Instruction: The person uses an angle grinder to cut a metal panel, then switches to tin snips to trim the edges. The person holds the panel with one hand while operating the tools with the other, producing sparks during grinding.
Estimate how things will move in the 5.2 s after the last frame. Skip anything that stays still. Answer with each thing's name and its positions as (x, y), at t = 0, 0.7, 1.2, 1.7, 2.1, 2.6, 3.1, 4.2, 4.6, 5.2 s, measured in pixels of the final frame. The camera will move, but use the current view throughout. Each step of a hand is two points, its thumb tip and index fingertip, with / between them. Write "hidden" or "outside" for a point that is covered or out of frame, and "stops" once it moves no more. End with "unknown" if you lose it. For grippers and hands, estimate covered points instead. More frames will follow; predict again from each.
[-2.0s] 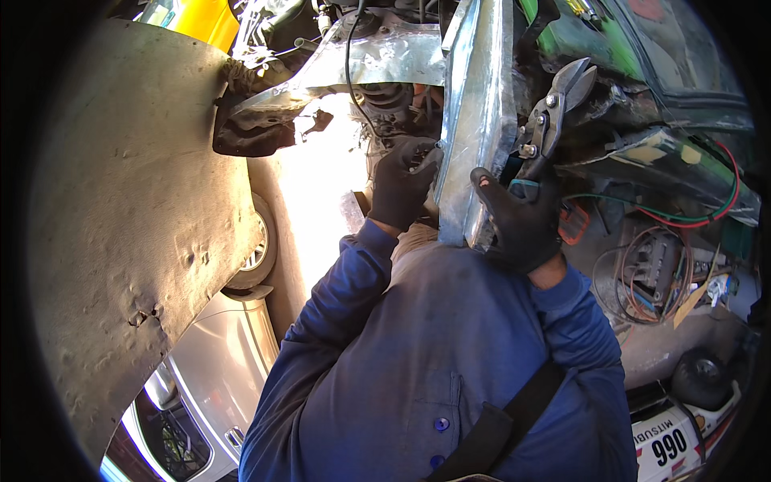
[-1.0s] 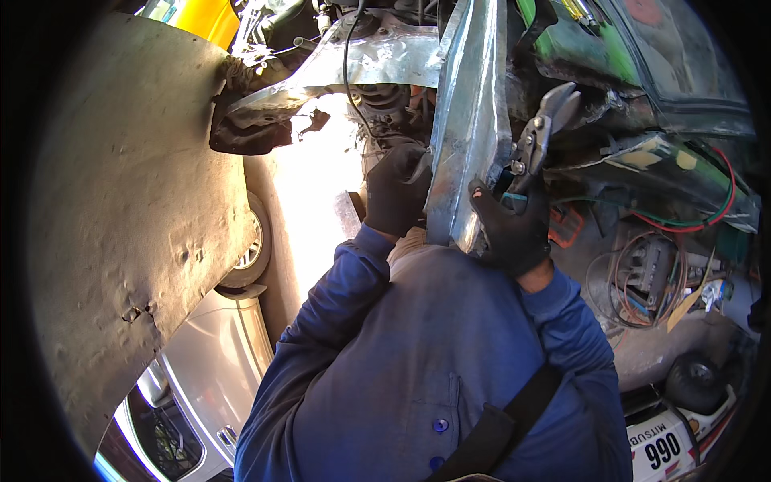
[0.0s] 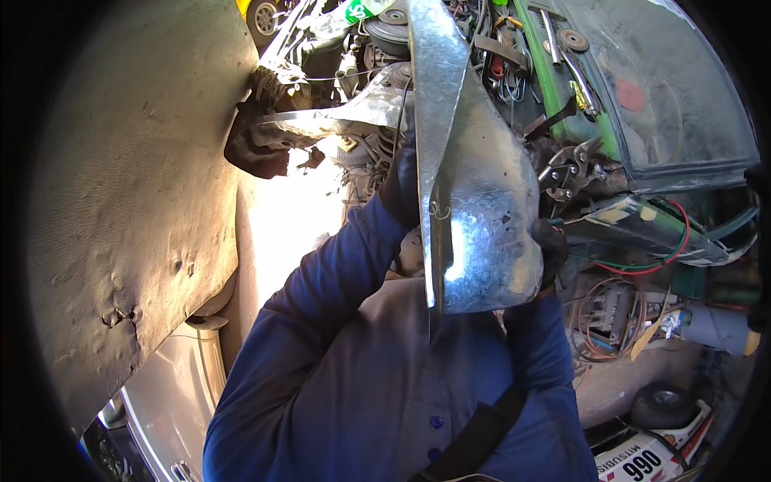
galvanized sheet metal panel: (464, 139) (343, 102) (330, 111) (346, 128) (346, 136) (335, 137) (319, 113) (327, 133) (329, 132) (332, 140)
blue-handled tin snips: (557, 187) (500, 189) (473, 239) (467, 246) (470, 242) (510, 196) (516, 30) hidden hidden (519, 64)
orange angle grinder: hidden (418, 30) (418, 30) (418, 30) (418, 30) (418, 30) (418, 30) hidden hidden (497, 59)
left hand: (414, 112)/(470, 110) (327, 90)/(323, 59) (326, 122)/(323, 98) (332, 132)/(327, 103) (330, 122)/(327, 105) (325, 134)/(326, 139) (321, 118)/(316, 138) (314, 130)/(316, 125) (312, 125)/(315, 121) (317, 130)/(311, 106)
right hand: (541, 224)/(498, 196) (479, 224)/(469, 202) (456, 268)/(465, 233) (458, 275)/(462, 239) (467, 270)/(469, 238) (495, 227)/(496, 207) (501, 41)/(515, 56) (432, 32)/(435, 21) (430, 35)/(431, 27) (518, 113)/(513, 90)

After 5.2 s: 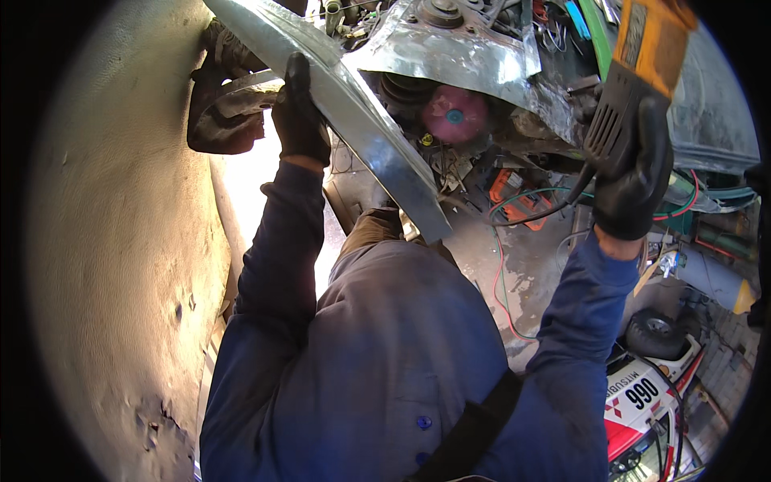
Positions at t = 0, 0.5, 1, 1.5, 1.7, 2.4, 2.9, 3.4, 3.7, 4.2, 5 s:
galvanized sheet metal panel: (337, 96) (331, 104) (340, 93) (371, 90) (385, 83) (415, 85) (420, 86) (428, 85) (431, 88) (433, 89) (434, 93)
orange angle grinder: (644, 60) (573, 247) (530, 265) (523, 263) (527, 253) (544, 249) (541, 236) (540, 222) (543, 220) (544, 218) (546, 211)
left hand: (313, 86)/(300, 55) (273, 71)/(305, 48) (278, 65)/(316, 39) (345, 70)/(349, 57) (368, 76)/(360, 51) (385, 76)/(397, 42) (397, 70)/(393, 36) (413, 71)/(403, 40) (415, 70)/(409, 42) (417, 73)/(413, 43) (423, 57)/(415, 55)
right hand: (635, 116)/(619, 76) (560, 265)/(567, 244) (511, 290)/(519, 264) (535, 268)/(518, 261) (536, 260)/(520, 257) (533, 263)/(538, 251) (530, 257)/(537, 230) (533, 247)/(540, 214) (533, 247)/(541, 211) (534, 243)/(542, 208) (538, 238)/(545, 200)

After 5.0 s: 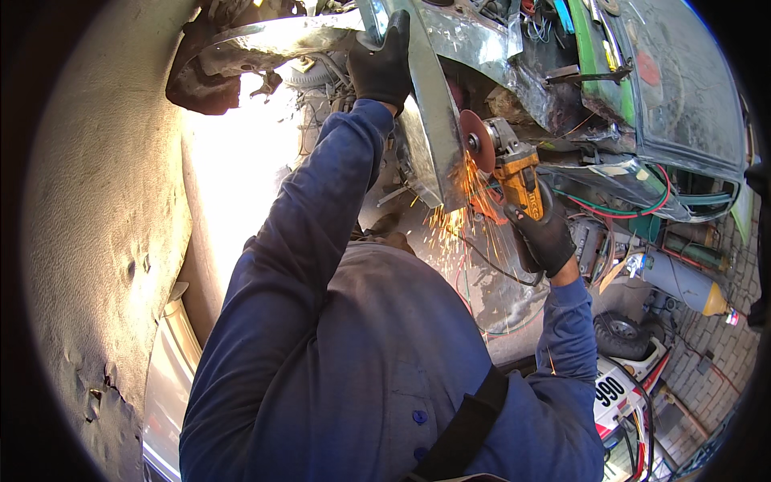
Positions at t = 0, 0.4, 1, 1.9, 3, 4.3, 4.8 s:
left hand: (411, 27)/(403, 26) (415, 31)/(404, 27) (408, 24)/(399, 35) (411, 25)/(402, 34) (412, 25)/(405, 35) (404, 50)/(401, 28) (405, 48)/(396, 21)

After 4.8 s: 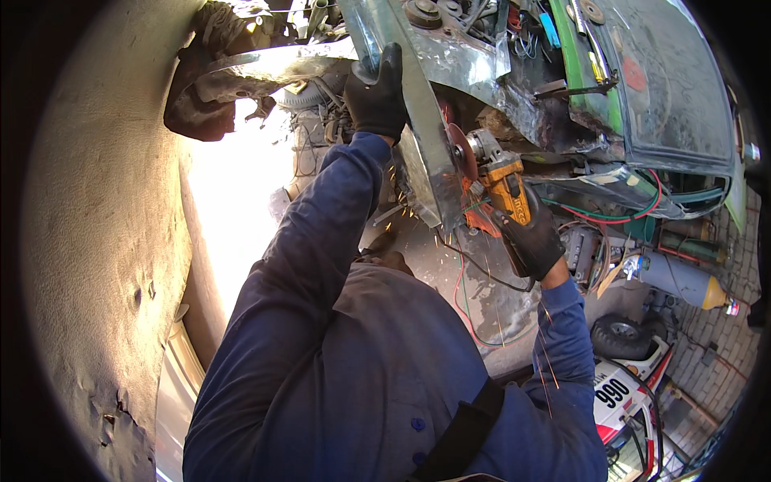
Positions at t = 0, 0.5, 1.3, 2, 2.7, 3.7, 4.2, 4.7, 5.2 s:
orange angle grinder: (506, 190) (508, 196) (507, 188) (506, 184) (506, 181) (506, 177) (504, 176) stops
left hand: (395, 73)/(387, 47) (398, 52)/(390, 59) (397, 58)/(391, 59) (393, 62)/(389, 46) (395, 50)/(393, 63) (394, 61)/(389, 48) (390, 71)/(386, 44) (392, 54)/(388, 57) (389, 67)/(381, 46)
right hand: (499, 218)/(505, 183) (504, 223)/(509, 185) (501, 216)/(506, 182) (499, 211)/(507, 177) (500, 209)/(506, 175) (496, 205)/(505, 169) (495, 203)/(505, 165) stops

